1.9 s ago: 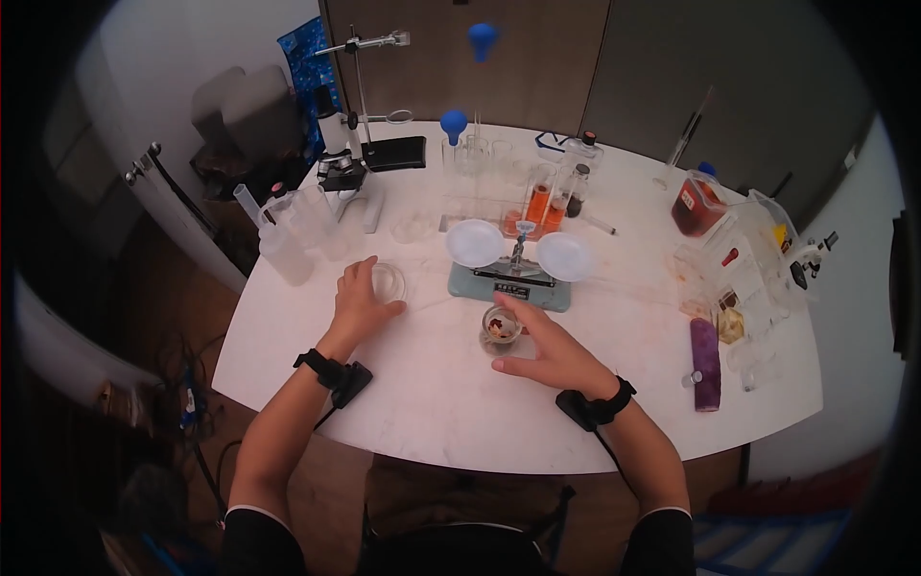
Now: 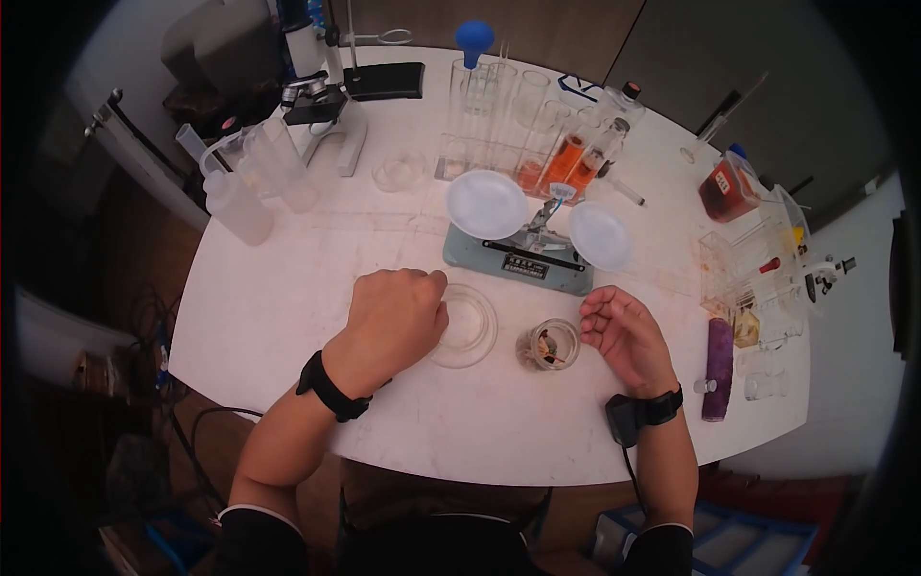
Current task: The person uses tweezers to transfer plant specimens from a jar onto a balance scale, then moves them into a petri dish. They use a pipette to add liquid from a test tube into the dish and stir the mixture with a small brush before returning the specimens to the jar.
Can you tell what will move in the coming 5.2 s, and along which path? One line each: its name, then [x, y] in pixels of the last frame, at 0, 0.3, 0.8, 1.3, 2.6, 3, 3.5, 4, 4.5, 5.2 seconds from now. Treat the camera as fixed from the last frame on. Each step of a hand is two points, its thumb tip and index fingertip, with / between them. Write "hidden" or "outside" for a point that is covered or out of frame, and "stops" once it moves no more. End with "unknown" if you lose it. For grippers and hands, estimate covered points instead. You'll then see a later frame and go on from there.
small clear petri dish: [455, 321] [455, 321] [455, 321] [454, 317] [355, 237] stops
left hand: [433, 306]/[422, 305] [433, 305]/[423, 304] [433, 302]/[422, 302] [431, 302]/[420, 305] [330, 242]/[322, 251] [331, 236]/[322, 245] [327, 238]/[317, 247] [321, 225]/[319, 215] [459, 344]/[443, 296] [452, 349]/[444, 295]

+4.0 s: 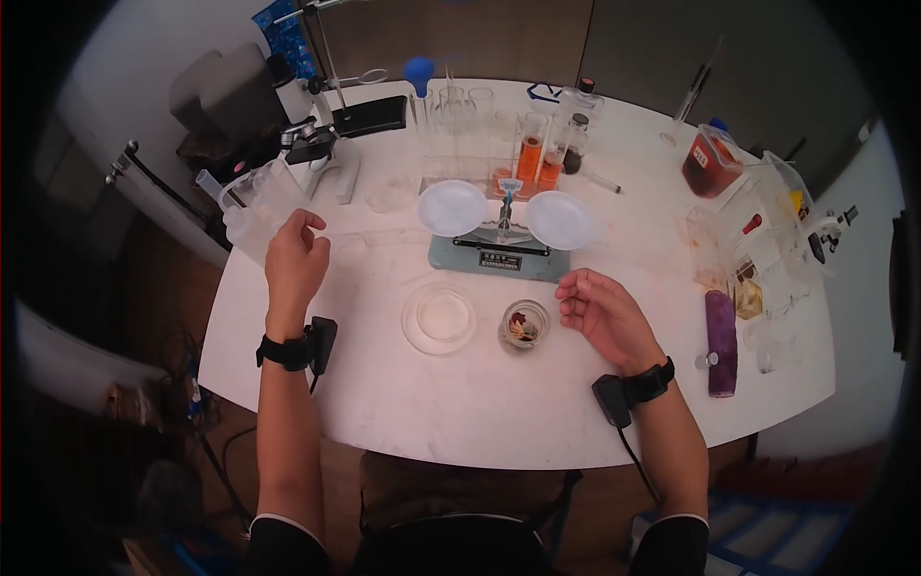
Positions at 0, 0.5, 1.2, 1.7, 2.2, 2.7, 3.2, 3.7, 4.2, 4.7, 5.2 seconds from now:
small clear petri dish: [445, 315] [442, 314] [444, 311] [434, 301] [434, 301] [437, 317] [434, 321] [426, 369] [375, 319] [336, 325] [341, 323]
left hand: [320, 242]/[318, 234] [437, 330]/[419, 288] [436, 337]/[423, 290] [423, 330]/[406, 277] [413, 353]/[379, 270] [413, 366]/[375, 279] [411, 367]/[373, 282] [418, 385]/[381, 369] [391, 362]/[335, 277] [341, 345]/[315, 305] [346, 343]/[321, 304]

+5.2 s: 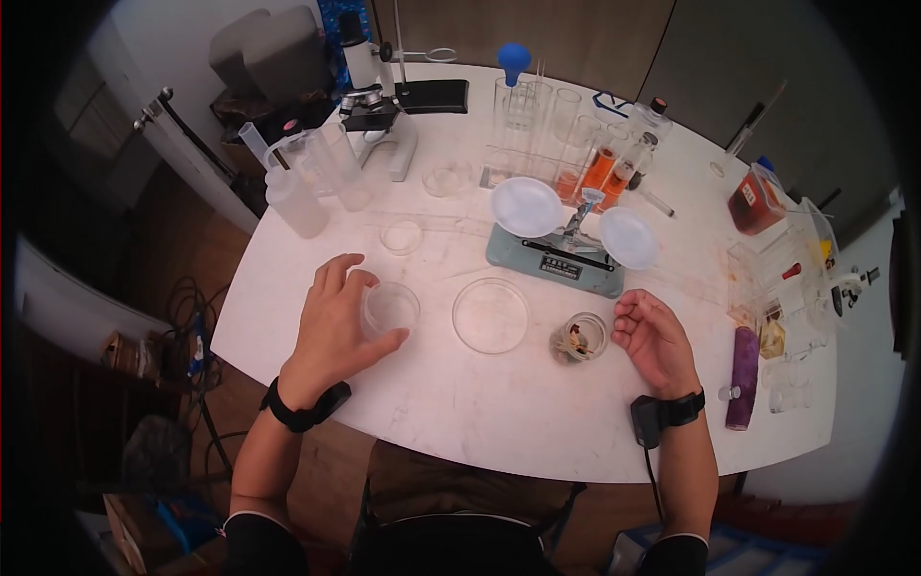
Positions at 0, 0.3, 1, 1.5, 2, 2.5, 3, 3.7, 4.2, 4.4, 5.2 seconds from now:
large glass petri dish: [491, 315] [491, 315] [491, 315] [491, 315] [491, 315] [494, 318] [497, 313] [495, 290] [503, 278] [492, 290] [480, 321]
small clear petri dish: [390, 310] [381, 296] [343, 273] stops
left hand: [394, 332]/[371, 287] [382, 321]/[363, 274] [347, 296]/[325, 258] [366, 280]/[346, 246] [496, 361]/[498, 268] [490, 354]/[501, 272] [491, 357]/[503, 269] [488, 343]/[497, 246] [487, 332]/[485, 238] [483, 345]/[487, 235] [478, 358]/[485, 271]
right hand: [644, 300]/[629, 301] [644, 300]/[628, 300] [646, 302]/[630, 301] [642, 303]/[626, 304] [641, 304]/[625, 305] [641, 304]/[625, 304] [641, 304]/[623, 304] [640, 304]/[624, 303] [631, 314]/[611, 305] [619, 338]/[600, 305] [581, 370]/[576, 313]

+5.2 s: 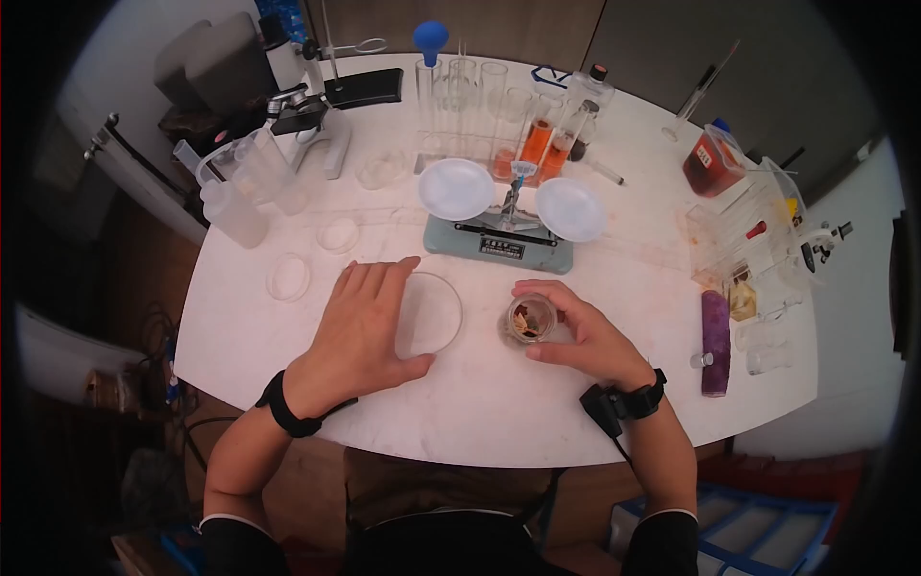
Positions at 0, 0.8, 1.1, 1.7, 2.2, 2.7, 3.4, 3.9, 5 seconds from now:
large glass petri dish: [420, 312] [421, 296] stops
dried yellow flower with stem: [522, 321] [522, 321] [522, 321] [529, 322] [525, 322] [520, 327] [536, 316] [646, 217] [585, 199]
left hand: [420, 352]/[415, 261] [421, 332]/[419, 248] [461, 321]/[473, 291] [519, 348]/[535, 338] [511, 306]/[518, 300] [514, 314]/[513, 308] [521, 322]/[514, 312] [479, 305]/[493, 289] [384, 238]/[385, 247]
right hand: [531, 354]/[520, 294] [531, 358]/[522, 303] [530, 358]/[522, 301] [532, 359]/[523, 303] [535, 360]/[519, 306] [525, 368]/[511, 300] [532, 329]/[530, 309] [656, 205]/[657, 194] [591, 187]/[594, 186]

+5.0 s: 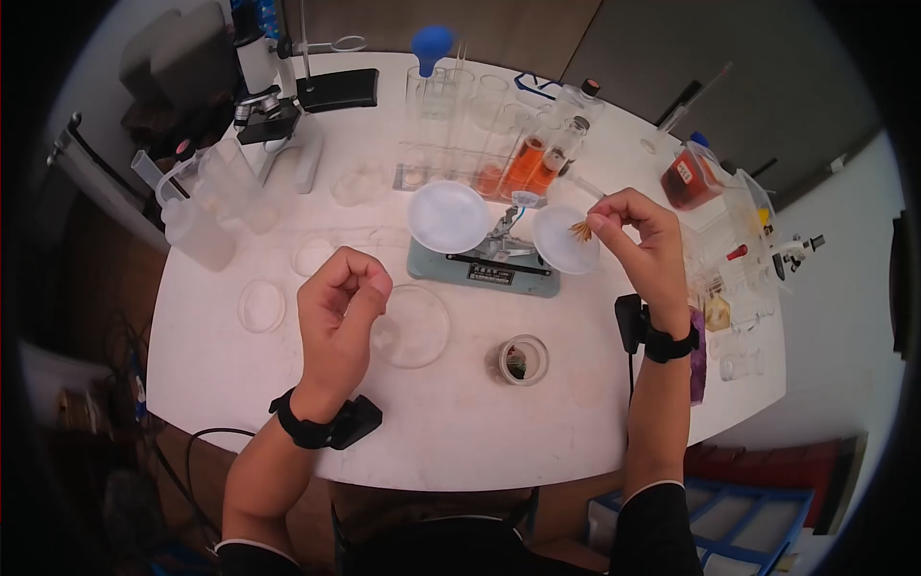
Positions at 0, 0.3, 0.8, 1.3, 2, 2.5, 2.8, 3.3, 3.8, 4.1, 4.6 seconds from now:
glass jar of dried plant specimens: [518, 361] [518, 361] [518, 361] [518, 361] [518, 361] [518, 361] [518, 361] [521, 359] [536, 336] [550, 325] [534, 333]
left hand: [379, 280]/[381, 289] [374, 274]/[376, 284] [376, 276]/[379, 284] [375, 276]/[376, 285] [396, 313]/[376, 320] [426, 338]/[426, 323] [493, 380]/[495, 346] [537, 388]/[528, 343] [565, 327]/[533, 315] [560, 331]/[534, 295] [532, 371]/[489, 283]
right hand: [595, 222]/[597, 220] [589, 224]/[591, 221] [588, 228]/[590, 220] [710, 204]/[705, 199] [561, 347]/[560, 321] [558, 343]/[567, 330] [581, 317]/[584, 297] [642, 332]/[659, 302] [654, 327]/[656, 299] [592, 396]/[606, 317] [559, 385]/[569, 330]

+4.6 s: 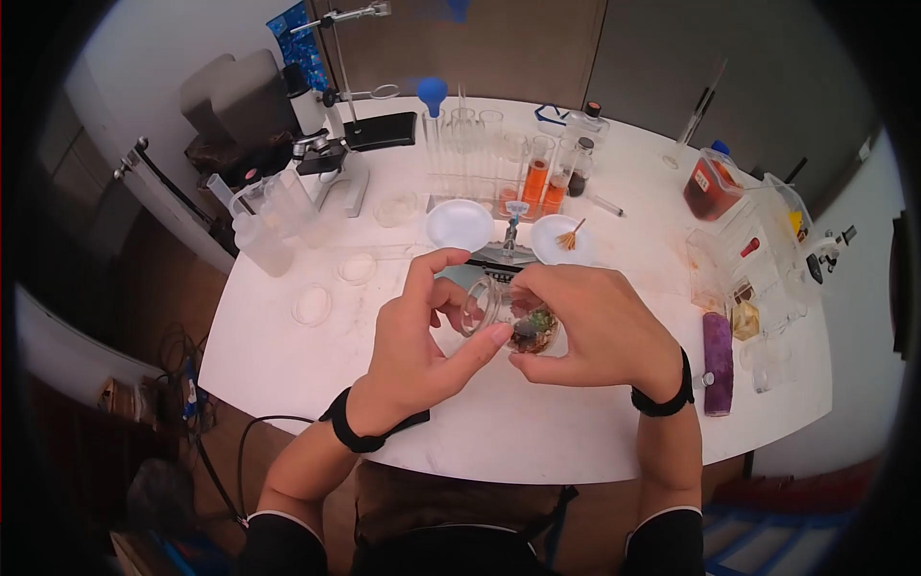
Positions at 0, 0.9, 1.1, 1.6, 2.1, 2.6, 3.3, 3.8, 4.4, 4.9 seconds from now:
glass jar of dried plant specimens: [512, 311] [523, 357] [524, 361] [523, 368] [517, 366] [538, 375] [532, 361] [532, 349] [512, 371] [509, 370]
left hand: [501, 336]/[465, 263] [523, 373]/[515, 359] [528, 376]/[520, 362] [528, 387]/[519, 374] [514, 389]/[507, 375] [516, 407]/[529, 376] [509, 388]/[517, 363] [510, 381]/[509, 323] [510, 400]/[507, 346] [514, 399]/[513, 347]
right hand: [529, 352]/[537, 304] [524, 392]/[521, 352] [529, 392]/[528, 357] [530, 402]/[532, 364] [521, 404]/[519, 365] [542, 408]/[543, 359] [534, 398]/[537, 350] [538, 388]/[542, 333] [516, 405]/[509, 352] [538, 407]/[532, 344]

